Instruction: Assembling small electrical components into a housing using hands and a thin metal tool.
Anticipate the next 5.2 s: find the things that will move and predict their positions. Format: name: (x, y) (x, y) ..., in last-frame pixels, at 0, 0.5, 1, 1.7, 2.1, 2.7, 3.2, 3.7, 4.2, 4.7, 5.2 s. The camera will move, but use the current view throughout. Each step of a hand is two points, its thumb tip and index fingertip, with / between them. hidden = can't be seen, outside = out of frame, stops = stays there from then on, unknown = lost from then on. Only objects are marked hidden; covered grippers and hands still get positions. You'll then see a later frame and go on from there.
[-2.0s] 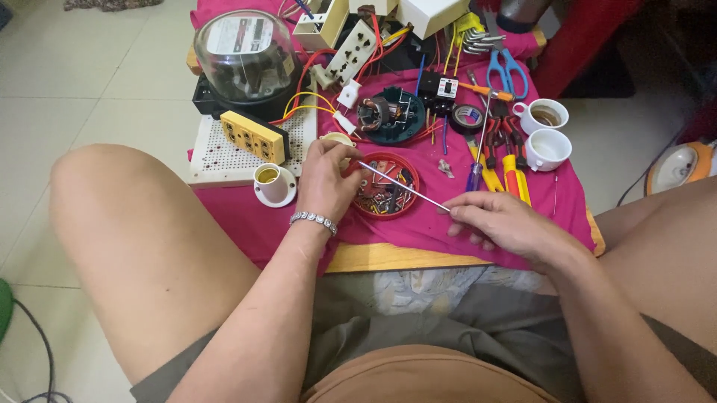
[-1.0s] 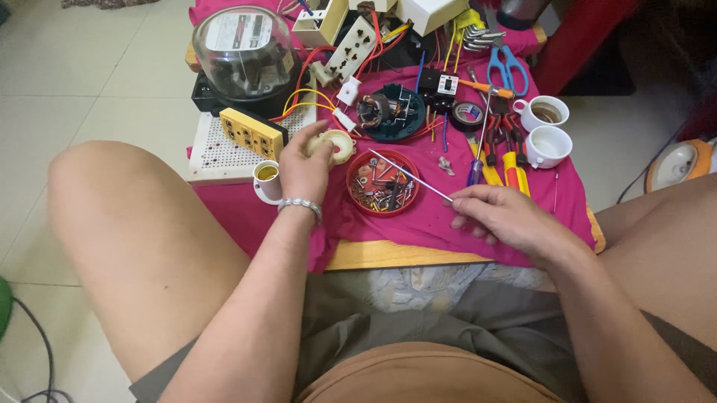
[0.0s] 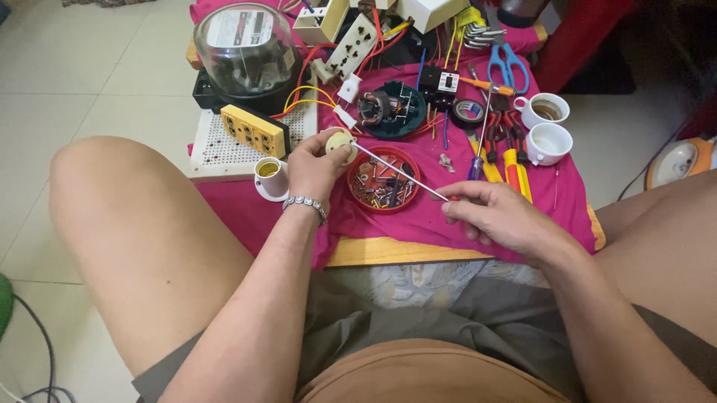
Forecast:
left hand: (350, 147)/(336, 129) (351, 148)/(337, 130) (350, 152)/(337, 127) (351, 157)/(341, 133) (347, 154)/(340, 133) (348, 157)/(341, 138) (346, 159)/(353, 150) (344, 158)/(358, 151) (351, 162)/(358, 157) stops
right hand: (449, 210)/(438, 196) (451, 203)/(436, 194) (448, 191)/(424, 198) (439, 213)/(425, 198) (440, 206)/(435, 187) (443, 205)/(443, 210) (445, 210)/(447, 203) (451, 207)/(450, 195) (453, 207)/(452, 187) (454, 215)/(447, 199) (456, 214)/(450, 197)

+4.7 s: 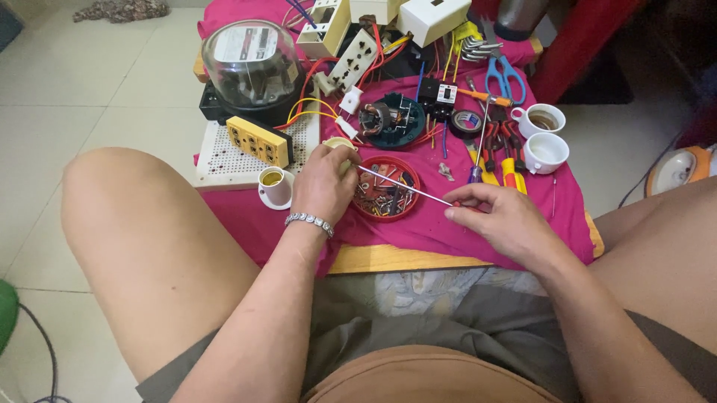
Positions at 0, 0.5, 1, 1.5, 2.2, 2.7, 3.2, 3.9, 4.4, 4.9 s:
left hand: (351, 170)/(360, 167) (352, 169)/(359, 165) (343, 164)/(350, 157) (350, 163)/(352, 149) (350, 163)/(354, 149) (347, 167)/(353, 151) (347, 169)/(357, 156) stops

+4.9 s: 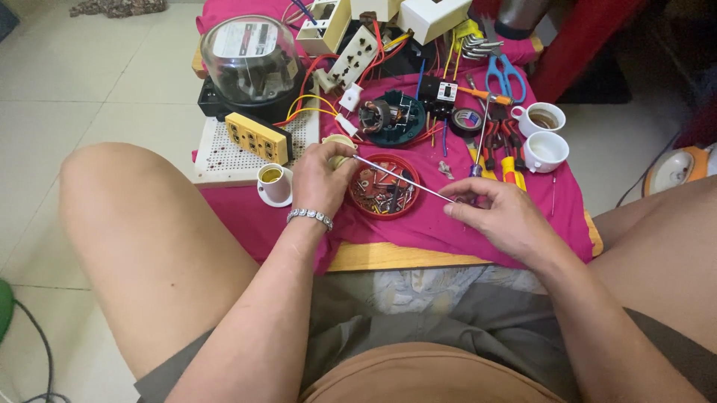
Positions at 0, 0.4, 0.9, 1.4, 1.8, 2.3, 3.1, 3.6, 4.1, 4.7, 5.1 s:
red-handled screwdriver: (431, 193) (440, 187) (440, 178) (432, 171) (458, 173) (432, 173) stops
round cream gear assembly: (338, 161) (339, 154) (340, 146) (367, 155) (339, 165) (366, 180) (328, 146) (316, 142) stops
cream cupped housing ring with tabs: (338, 141) (338, 141) (338, 141) (338, 141) (338, 141) (338, 141) (334, 178) (332, 202) stops
left hand: (356, 165)/(355, 156) (354, 174)/(357, 168) (331, 131)/(325, 118) (361, 140)/(365, 130) (329, 148)/(328, 145) (364, 162)/(363, 161) (315, 135)/(319, 128) (303, 131)/(306, 124) stops
right hand: (451, 218)/(443, 198) (459, 208)/(452, 188) (461, 194)/(454, 183) (433, 197)/(431, 195) (453, 183)/(450, 186) (444, 197)/(460, 179) (343, 168)/(345, 164) (353, 213)/(351, 206) (358, 172)/(353, 169) (360, 174)/(362, 171) (359, 177)/(363, 170)

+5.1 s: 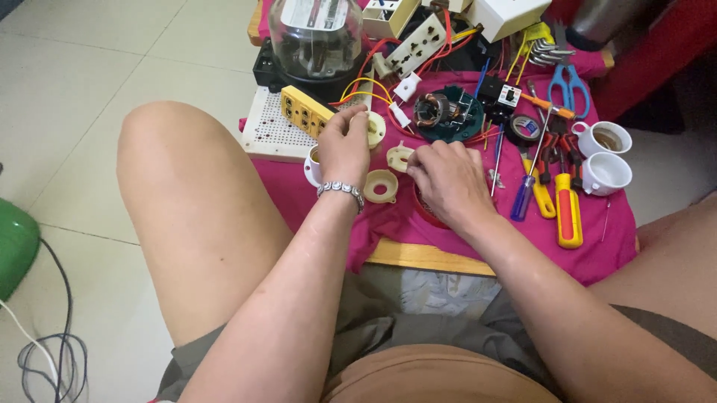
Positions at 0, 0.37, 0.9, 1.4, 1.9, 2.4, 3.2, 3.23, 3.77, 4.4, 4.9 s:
round cream gear assembly: (373, 129) (390, 135) (462, 184) (479, 197) (473, 193) (468, 196) (467, 193) (467, 193) (475, 200) (477, 204) (478, 205)
flat cream ring with small holes: hidden hidden (463, 182) (482, 195) (476, 190) (544, 174) (533, 229) (532, 229) hidden hidden hidden
small cream gear: hidden hidden hidden hidden hidden (477, 189) (476, 186) (476, 187) (485, 194) (488, 198) (488, 199)
left hand: (362, 117)/(363, 109) (382, 122)/(383, 111) (452, 165)/(455, 159) (464, 181)/(473, 171) (456, 178)/(466, 170) (451, 179)/(464, 170) (449, 178)/(464, 172) (450, 177)/(464, 171) (461, 183)/(471, 172) (465, 188)/(475, 177) (466, 190)/(476, 178)
right hand: (411, 172)/(417, 166) (464, 170)/(460, 165) (533, 215)/(529, 203) (469, 215)/(490, 180) (459, 204)/(479, 179) (571, 163)/(544, 173) (542, 229)/(543, 232) (539, 228)/(536, 227) (492, 205)/(495, 187) (482, 205)/(495, 192) (485, 207)/(494, 199)

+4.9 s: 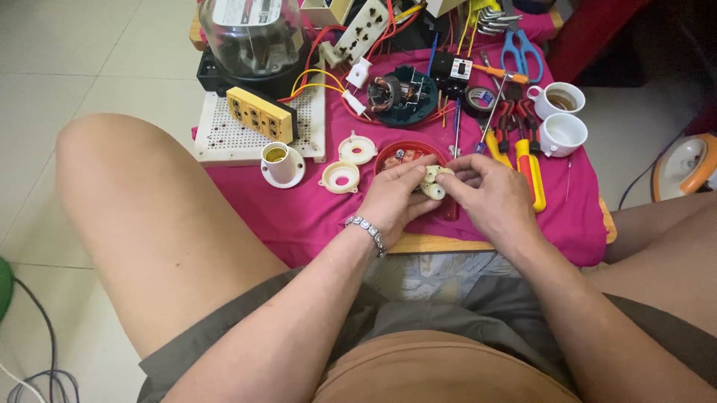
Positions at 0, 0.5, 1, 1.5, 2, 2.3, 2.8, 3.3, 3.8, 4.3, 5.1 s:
round cream gear assembly: (436, 181) (438, 181) (433, 176) (423, 171) (408, 161) (401, 159) (402, 158) (405, 161) (413, 161) (415, 165) (418, 166)
small cream gear: (445, 174) (449, 173) (464, 161) (472, 163) hidden hidden hidden hidden hidden hidden hidden
small cream gear: (435, 190) hidden hidden hidden hidden hidden hidden hidden hidden (419, 171) (459, 174)
left hand: (422, 168)/(432, 155) (422, 166)/(432, 155) (417, 163)/(426, 148) (408, 156)/(416, 143) (389, 148)/(399, 134) (382, 146)/(392, 131) (383, 145)/(393, 130) (387, 150)/(401, 138) (395, 148)/(405, 133) (397, 151)/(406, 138) (399, 152)/(410, 140)
right hand: (442, 182)/(450, 172) (445, 178)/(450, 169) (468, 157)/(463, 153) (484, 158)/(466, 152) (470, 167)/(463, 160) (469, 177)/(460, 170) (438, 216)/(442, 217) (540, 155)/(552, 158) (487, 160)/(481, 150) (422, 189)/(422, 163) (454, 151)/(443, 151)

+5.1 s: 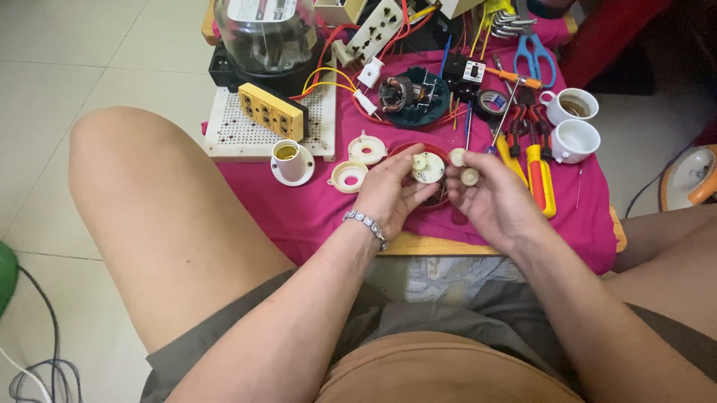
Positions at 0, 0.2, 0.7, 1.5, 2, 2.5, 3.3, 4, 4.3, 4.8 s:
right hand: (465, 154)/(454, 154) (463, 161)/(466, 158) (430, 188)/(428, 180) (578, 154)/(589, 161) (548, 184)/(552, 188) (580, 187)/(571, 171) (566, 187)/(555, 162) (585, 189)/(561, 184) (591, 189)/(563, 180) (458, 178)/(448, 162)

